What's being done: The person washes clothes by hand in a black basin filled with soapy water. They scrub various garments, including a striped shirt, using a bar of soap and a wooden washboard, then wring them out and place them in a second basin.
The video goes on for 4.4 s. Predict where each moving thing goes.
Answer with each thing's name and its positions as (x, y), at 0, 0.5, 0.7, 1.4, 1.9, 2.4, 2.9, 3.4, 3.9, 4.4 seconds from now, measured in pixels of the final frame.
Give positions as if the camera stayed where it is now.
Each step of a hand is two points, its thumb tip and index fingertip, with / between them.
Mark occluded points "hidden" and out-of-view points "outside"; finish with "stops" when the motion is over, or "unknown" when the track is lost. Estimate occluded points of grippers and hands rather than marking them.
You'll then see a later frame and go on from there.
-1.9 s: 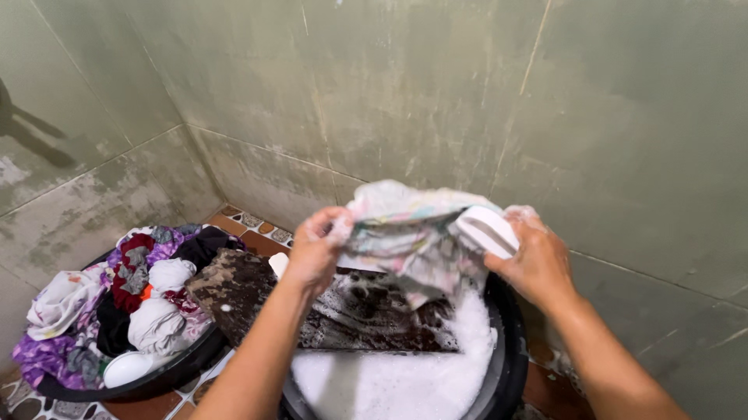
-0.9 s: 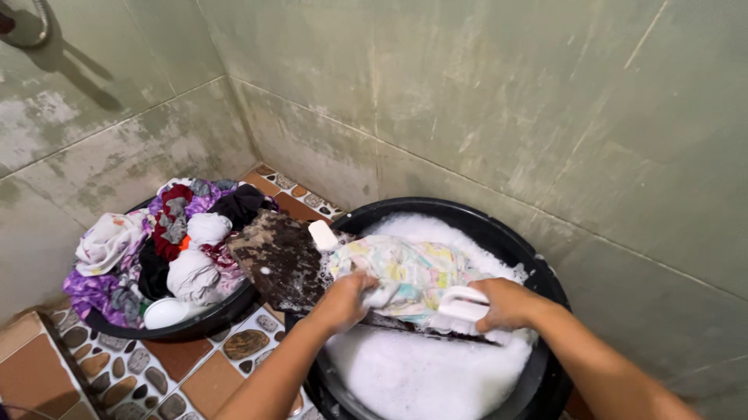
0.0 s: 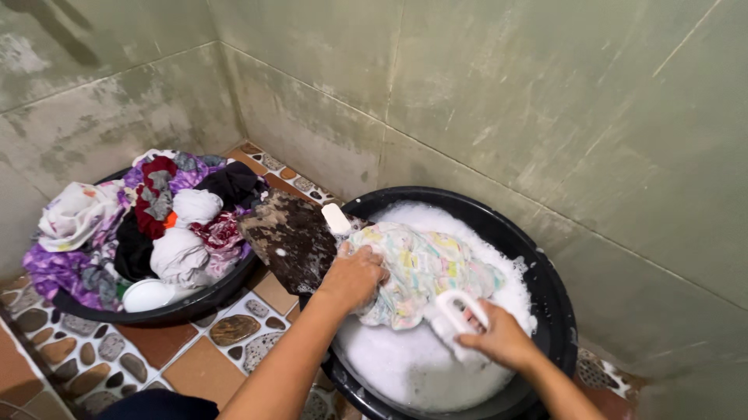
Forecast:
pastel patterned garment: (418, 272) (429, 261) (444, 275) (421, 272) (416, 267) (431, 277) (425, 278) (427, 272) stops
white scrub brush: (459, 323) (458, 324) (457, 336) (465, 306) (450, 295) (493, 286) (458, 275) (456, 272) (460, 274) (460, 261)
left hand: (374, 281)/(383, 282) (447, 300)/(467, 293) (437, 292)/(452, 265) (369, 261)/(370, 246) (359, 253)/(366, 240) (371, 281)/(360, 278) (374, 291)/(363, 284) (374, 291)/(366, 286) (374, 297)/(365, 290) (377, 297)/(368, 293)
right hand: (458, 340)/(464, 319) (480, 348)/(458, 308) (472, 356)/(462, 310) (463, 316)/(464, 285) (452, 301)/(446, 280) (484, 293)/(511, 281) (449, 296)/(471, 267) (450, 296)/(471, 264) (458, 294)/(483, 261) (448, 284)/(472, 258)

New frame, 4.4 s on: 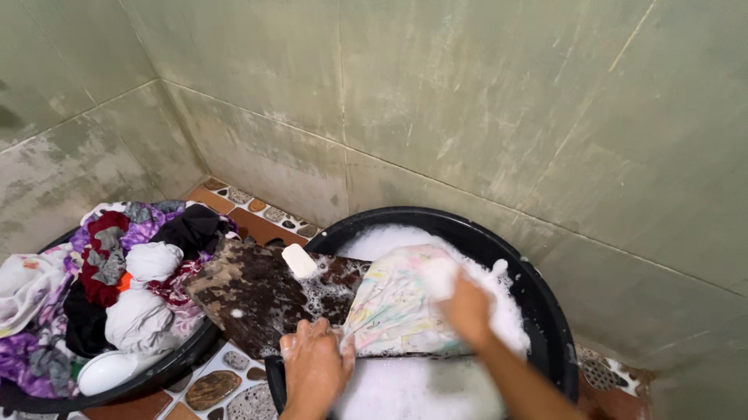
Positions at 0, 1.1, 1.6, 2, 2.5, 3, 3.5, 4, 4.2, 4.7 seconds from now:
pastel patterned garment: (403, 303) (411, 303) (410, 304) (412, 303) (410, 304) (405, 302) (408, 303) (424, 310) (423, 305) (469, 256)
white scrub brush: (439, 280) (422, 312) (451, 311) (480, 288) (463, 273) (444, 273) (430, 306) (533, 321) (554, 332) (651, 380)
left hand: (350, 342)/(341, 337) (354, 348)/(345, 342) (354, 350)/(342, 346) (353, 351)/(343, 348) (355, 353)/(346, 348) (357, 355)/(347, 349) (360, 356)/(348, 348) (358, 355)/(347, 352) (401, 338)/(399, 327) (458, 337)/(397, 255)
right hand: (430, 307)/(452, 275) (402, 334)/(429, 297) (433, 339)/(464, 302) (462, 305)/(490, 273) (439, 297)/(463, 271) (445, 301)/(467, 270) (416, 325)/(437, 283) (497, 324)/(501, 277) (462, 352)/(458, 284) (487, 261)/(465, 252)

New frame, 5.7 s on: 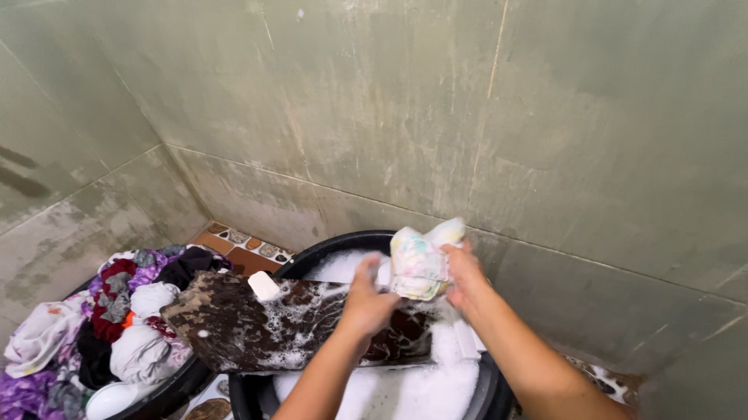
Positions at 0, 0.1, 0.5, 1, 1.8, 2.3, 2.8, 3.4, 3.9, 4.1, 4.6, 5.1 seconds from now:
pastel patterned garment: (421, 261) (429, 249) (386, 250) (390, 268) (391, 273) (385, 288) (379, 297) (356, 328) (344, 305) (345, 311) (357, 302) (369, 308)
left hand: (404, 294)/(381, 253) (400, 298)/(377, 288) (369, 240)/(392, 245) (365, 252)/(383, 242) (394, 239)/(394, 230) (404, 250)/(409, 248) (381, 242)/(375, 254) (334, 290)/(330, 301) (315, 278)/(334, 279) (326, 271)/(336, 255) (335, 265)/(344, 269) (338, 285)/(333, 281)
right hand: (441, 248)/(442, 237) (446, 245)/(465, 223) (397, 259)/(390, 248) (419, 240)/(400, 239) (421, 234)/(371, 249) (381, 303)/(357, 304) (359, 311)/(358, 296) (352, 338)/(349, 314) (333, 329)/(334, 319) (331, 317)/(326, 318) (347, 322)/(350, 299) (382, 314)/(377, 294)

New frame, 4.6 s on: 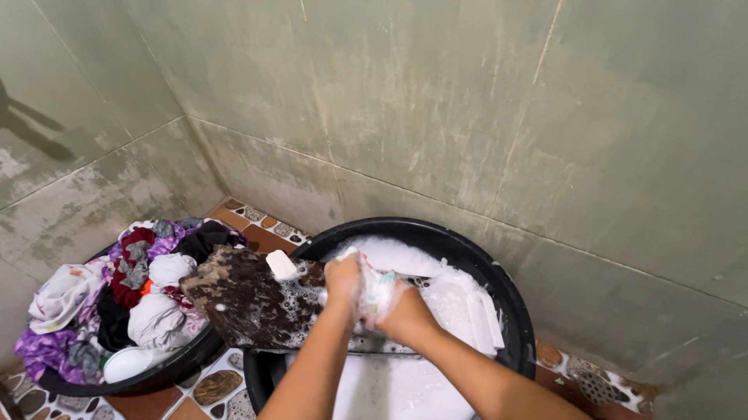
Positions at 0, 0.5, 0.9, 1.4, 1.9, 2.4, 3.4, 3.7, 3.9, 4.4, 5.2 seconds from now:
pastel patterned garment: (375, 292) (387, 298) (384, 295) (353, 302) (223, 248) (186, 277) stops
left hand: (357, 253)/(365, 258) (358, 273)/(353, 269) (352, 281)/(339, 267) (252, 294)/(243, 268) (140, 299)/(121, 296) (196, 302)/(179, 276) (288, 345)/(317, 282) (284, 339)/(314, 279) (283, 338)/(313, 279) (285, 346)/(319, 284) (307, 356)/(332, 288)
right hand: (367, 312)/(372, 289) (402, 306)/(397, 286) (396, 310)/(395, 275) (333, 332)/(354, 279) (170, 264)/(190, 250) (260, 297)/(264, 305) (359, 379)/(369, 377) (353, 333)/(361, 332) (355, 348)/(361, 346) outside (434, 316)/(437, 319)

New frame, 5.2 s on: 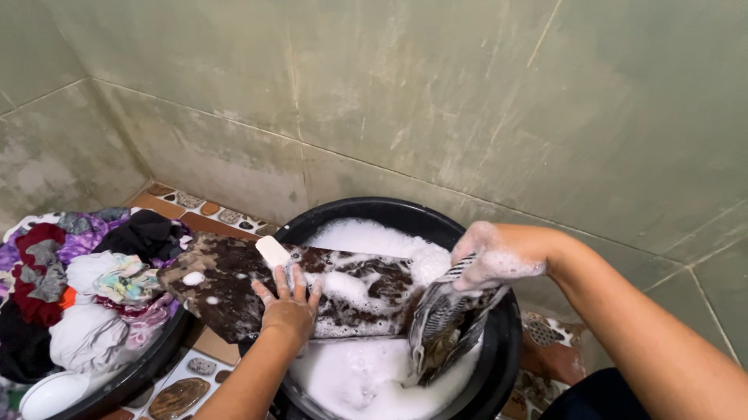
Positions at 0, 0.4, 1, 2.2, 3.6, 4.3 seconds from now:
grey striped garment: (450, 318) (446, 316) (409, 335) (390, 336) (399, 350) (393, 360)
left hand: (303, 345)/(321, 274) (427, 355)/(429, 333) (377, 297)/(379, 287) (405, 417)/(419, 412) (425, 411)/(386, 398) (382, 340)/(383, 327)
right hand: (457, 287)/(456, 290) (441, 281)/(441, 282) (497, 296)/(488, 283) (462, 367)/(449, 364) (424, 320)/(426, 332) (410, 329)/(412, 341)

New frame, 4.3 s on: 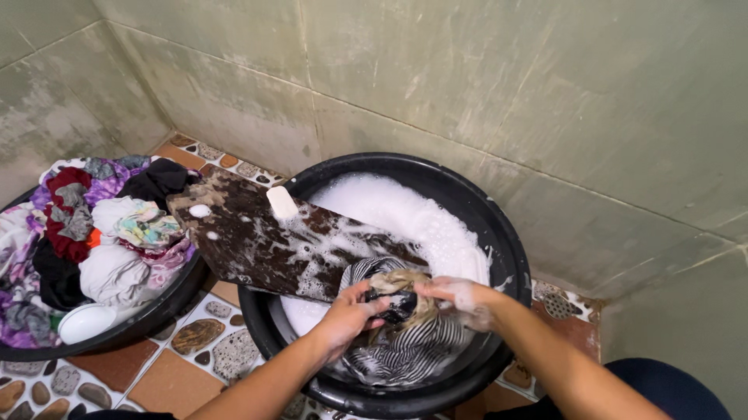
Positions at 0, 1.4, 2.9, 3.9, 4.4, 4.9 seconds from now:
white scrub brush: hidden hidden hidden (453, 250) (429, 233) (503, 204)
grey striped garment: (400, 321) (393, 303) (334, 277) (347, 275) (350, 273) (353, 240)
left hand: (388, 301)/(390, 288) (405, 271)/(421, 280) (248, 229)/(230, 228) (294, 256)/(289, 235) (308, 254)/(306, 228) (263, 228)/(272, 194)
right hand: (419, 291)/(422, 303) (436, 245)/(414, 249) (434, 286)/(444, 301) (438, 266)/(462, 252) (431, 223)/(426, 226) (514, 202)/(498, 188)

